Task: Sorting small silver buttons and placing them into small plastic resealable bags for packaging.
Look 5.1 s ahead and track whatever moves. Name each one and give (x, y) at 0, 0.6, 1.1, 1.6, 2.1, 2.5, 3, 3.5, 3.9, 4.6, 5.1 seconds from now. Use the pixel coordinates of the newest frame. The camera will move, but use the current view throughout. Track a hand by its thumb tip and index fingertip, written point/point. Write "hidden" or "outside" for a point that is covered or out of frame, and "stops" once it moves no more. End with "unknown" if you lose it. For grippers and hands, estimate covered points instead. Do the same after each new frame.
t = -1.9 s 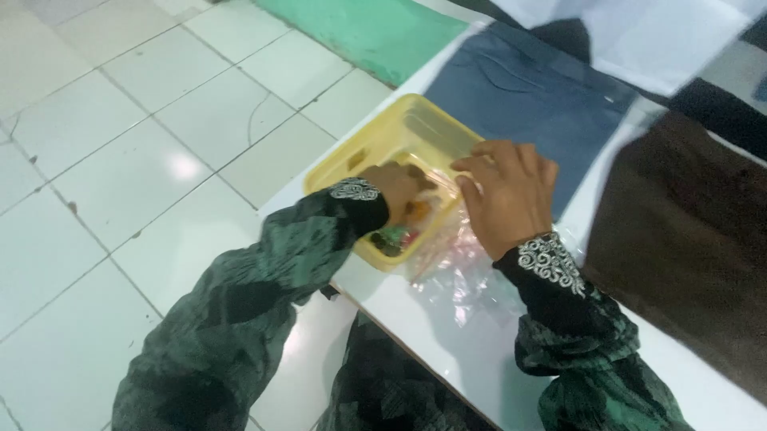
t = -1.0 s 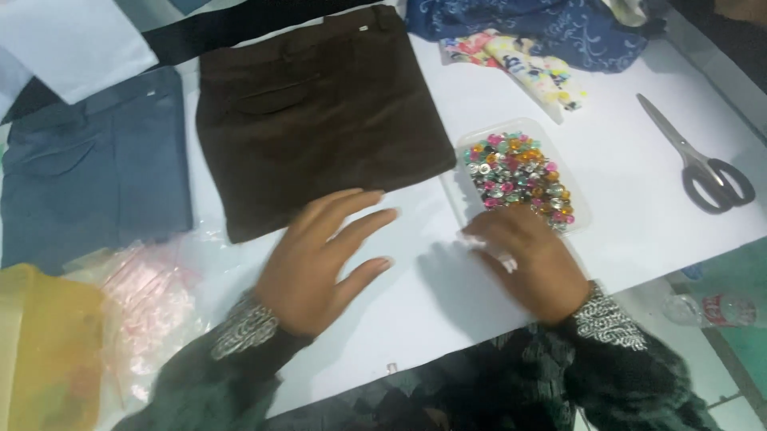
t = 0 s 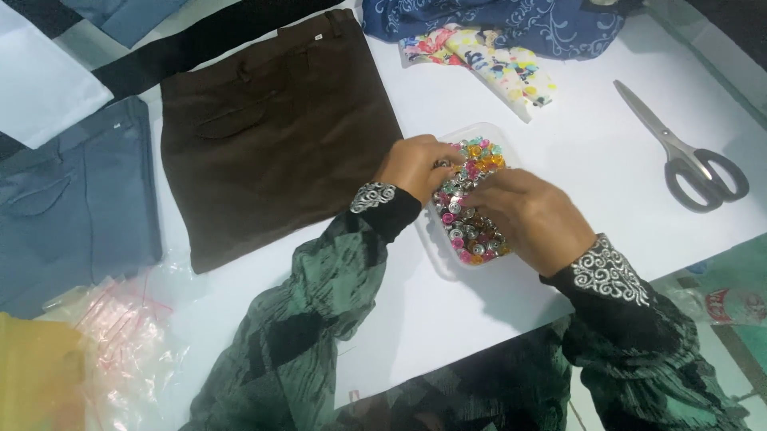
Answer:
small bunch of silver buttons: hidden hidden (468, 175) (371, 225) (293, 267) (291, 260) stops
left hand: (452, 169)/(461, 159) (415, 150)/(425, 131) (346, 213)/(356, 185) (270, 263)/(285, 241) (287, 282)/(278, 239) (296, 281)/(283, 233) (402, 254)/(414, 240) (463, 230)/(472, 223) (474, 210)/(481, 201) (462, 220)/(467, 203) (475, 221)/(466, 222)
right hand: (476, 207)/(465, 203) (462, 198)/(452, 190) (465, 173)/(443, 157) (301, 259)/(294, 258) (301, 260)/(291, 256) (307, 260)/(296, 254) (458, 208)/(446, 195) (492, 229)/(486, 215) (498, 210)/(486, 201) (477, 237)/(468, 231) (495, 214)/(484, 202)

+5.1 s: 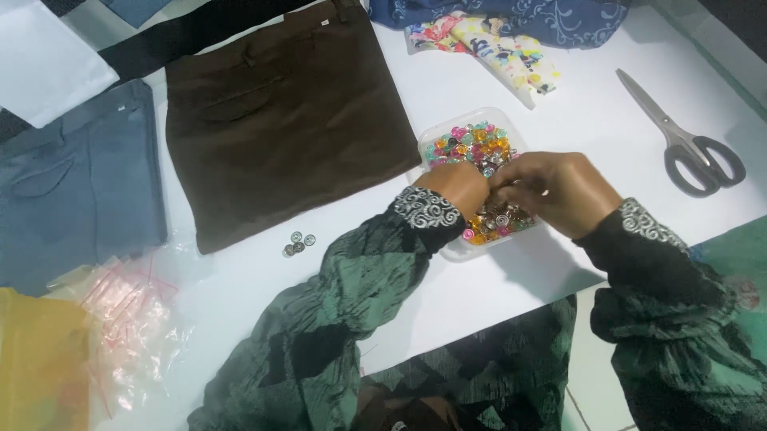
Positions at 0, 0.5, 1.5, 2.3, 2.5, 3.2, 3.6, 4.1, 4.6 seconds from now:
small bunch of silver buttons: hidden hidden hidden hidden hidden hidden hidden (498, 169) (520, 158)
left hand: (477, 209)/(468, 210) (473, 207)/(485, 211) (475, 173)/(477, 181) (488, 195)/(471, 188) (482, 180)/(473, 174) (462, 125)/(469, 127) (470, 125)/(479, 126) (470, 125)/(477, 126) (479, 126)/(483, 129)
right hand: (499, 197)/(489, 185) (516, 192)/(507, 182) (501, 196)/(490, 183) (487, 217)/(478, 207) (486, 222)/(475, 210) (487, 196)/(482, 186) (502, 177)/(488, 167) (501, 161)/(491, 153) (520, 145)/(505, 131)

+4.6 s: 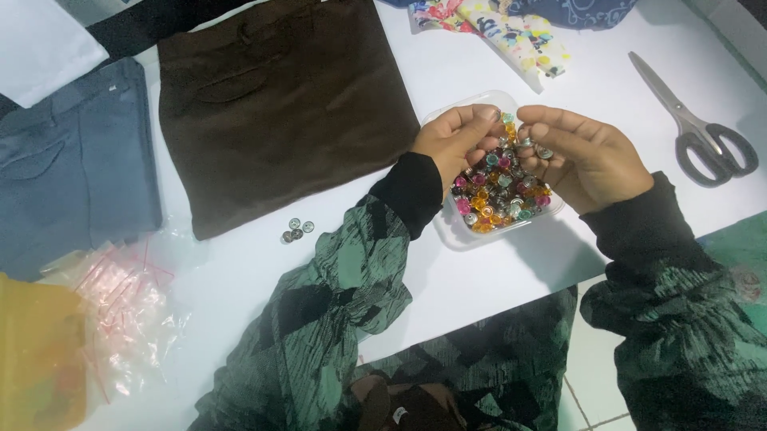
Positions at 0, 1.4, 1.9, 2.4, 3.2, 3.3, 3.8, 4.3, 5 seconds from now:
small bunch of silver buttons: (535, 146) hidden (455, 180) (277, 235) hidden hidden hidden hidden hidden
left hand: (492, 111)/(495, 115) (473, 113)/(480, 116) (310, 196)/(323, 189) (266, 229)/(278, 221) (241, 227)/(265, 213) (237, 225)/(263, 211) (246, 219)/(266, 210) (330, 212)/(333, 196) (464, 159)/(467, 152)
right hand: (535, 132)/(519, 117) (496, 184)/(487, 162) (456, 186)/(430, 181) (298, 238)/(283, 235) (310, 226)/(285, 220) (304, 230)/(282, 225) (302, 214)/(287, 209) (434, 161)/(419, 148) (488, 166)/(486, 154)

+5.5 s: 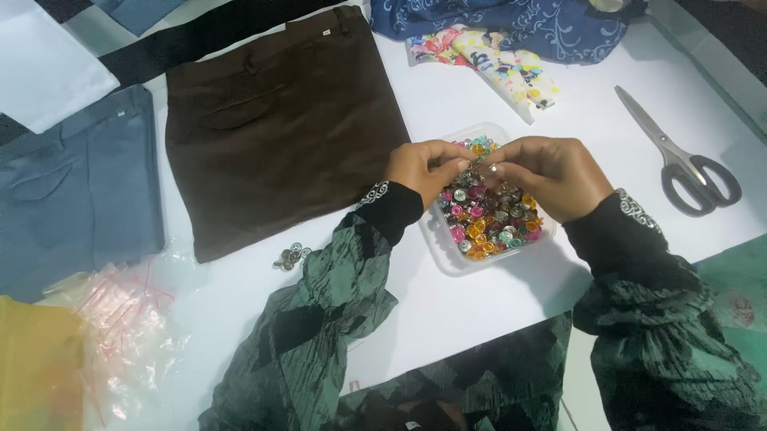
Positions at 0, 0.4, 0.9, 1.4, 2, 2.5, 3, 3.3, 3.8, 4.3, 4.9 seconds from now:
round silver button: hidden hidden hidden hidden (304, 264) (304, 264) (304, 264) (314, 264) (320, 282) stops
left hand: (466, 164)/(471, 154) (471, 160)/(477, 147) (421, 173)/(431, 167) (263, 264)/(273, 258) (246, 260)/(251, 249) (244, 249)/(254, 242) (237, 247)/(248, 242) (243, 249)/(252, 241) (276, 262)/(273, 251) (279, 265)/(272, 253) (268, 260)/(269, 264)
right hand: (490, 173)/(483, 168) (495, 159)/(485, 152) (484, 157)/(480, 157) (340, 249)/(331, 249) (327, 236)/(308, 230) (306, 247)/(301, 242) (312, 254)/(304, 240) (314, 270)/(306, 257) (306, 250)/(303, 243) (288, 264)/(285, 253) (325, 253)/(323, 246)

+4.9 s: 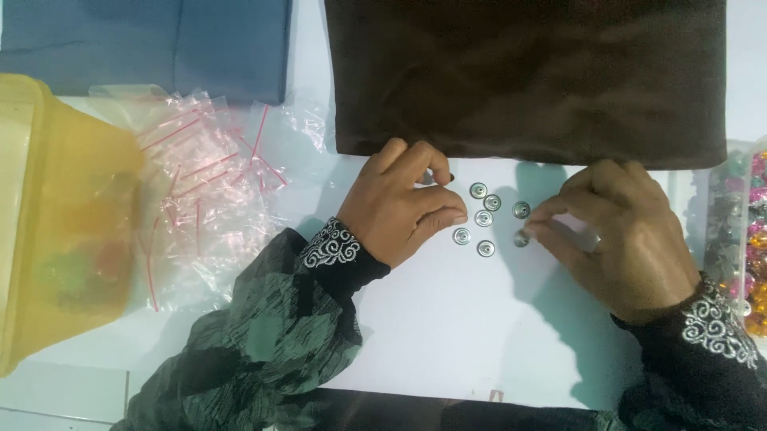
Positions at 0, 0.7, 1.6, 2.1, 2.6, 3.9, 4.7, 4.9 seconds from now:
round silver button: (461, 236) (461, 236) (461, 236) (461, 236) (481, 239) (526, 231) (539, 214) (542, 210)
left hand: (466, 208)/(458, 211) (431, 170)/(451, 163) (441, 177)/(453, 171) (439, 178)/(452, 171) (441, 177)/(452, 170) (451, 180)/(466, 167) (451, 182)/(466, 169) (443, 177)/(465, 166)
right hand: (532, 227)/(537, 218) (452, 215)/(457, 211) (507, 258)/(493, 228) (529, 235)/(521, 218) (502, 249)/(484, 231) (564, 230)/(565, 201) (529, 224)/(538, 215) (545, 210)/(557, 200)

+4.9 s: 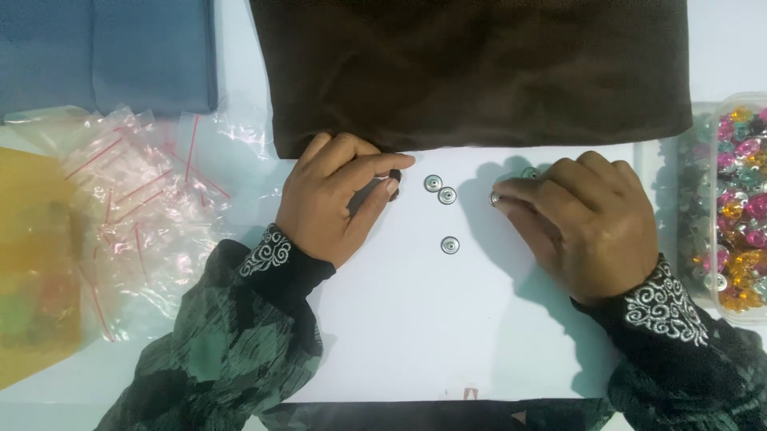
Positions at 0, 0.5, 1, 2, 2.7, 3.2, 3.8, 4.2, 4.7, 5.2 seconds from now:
round silver button: (433, 183) (433, 183) (418, 199) (424, 213) stops
dark-faced silver button: (394, 175) (394, 175) (394, 175) (409, 194) stops
dark-faced silver button: hidden (394, 219) (394, 219) (394, 219) (394, 219) (395, 224) (423, 216) (441, 210) stops
left hand: (385, 175)/(407, 161) (409, 218)/(397, 176) (403, 209)/(409, 209) (402, 191)/(409, 187) (386, 180)/(393, 165) (379, 177)/(396, 168) (389, 181)/(405, 171) (398, 186)/(405, 173) (595, 248)/(625, 215) (750, 143)/outside
right hand: (498, 198)/(508, 188) (473, 193)/(469, 186) (425, 204)/(423, 195) (454, 207)/(445, 193) (445, 246)/(440, 234) (392, 228)/(399, 218) (423, 240)/(414, 225) (480, 257)/(477, 250) outside outside

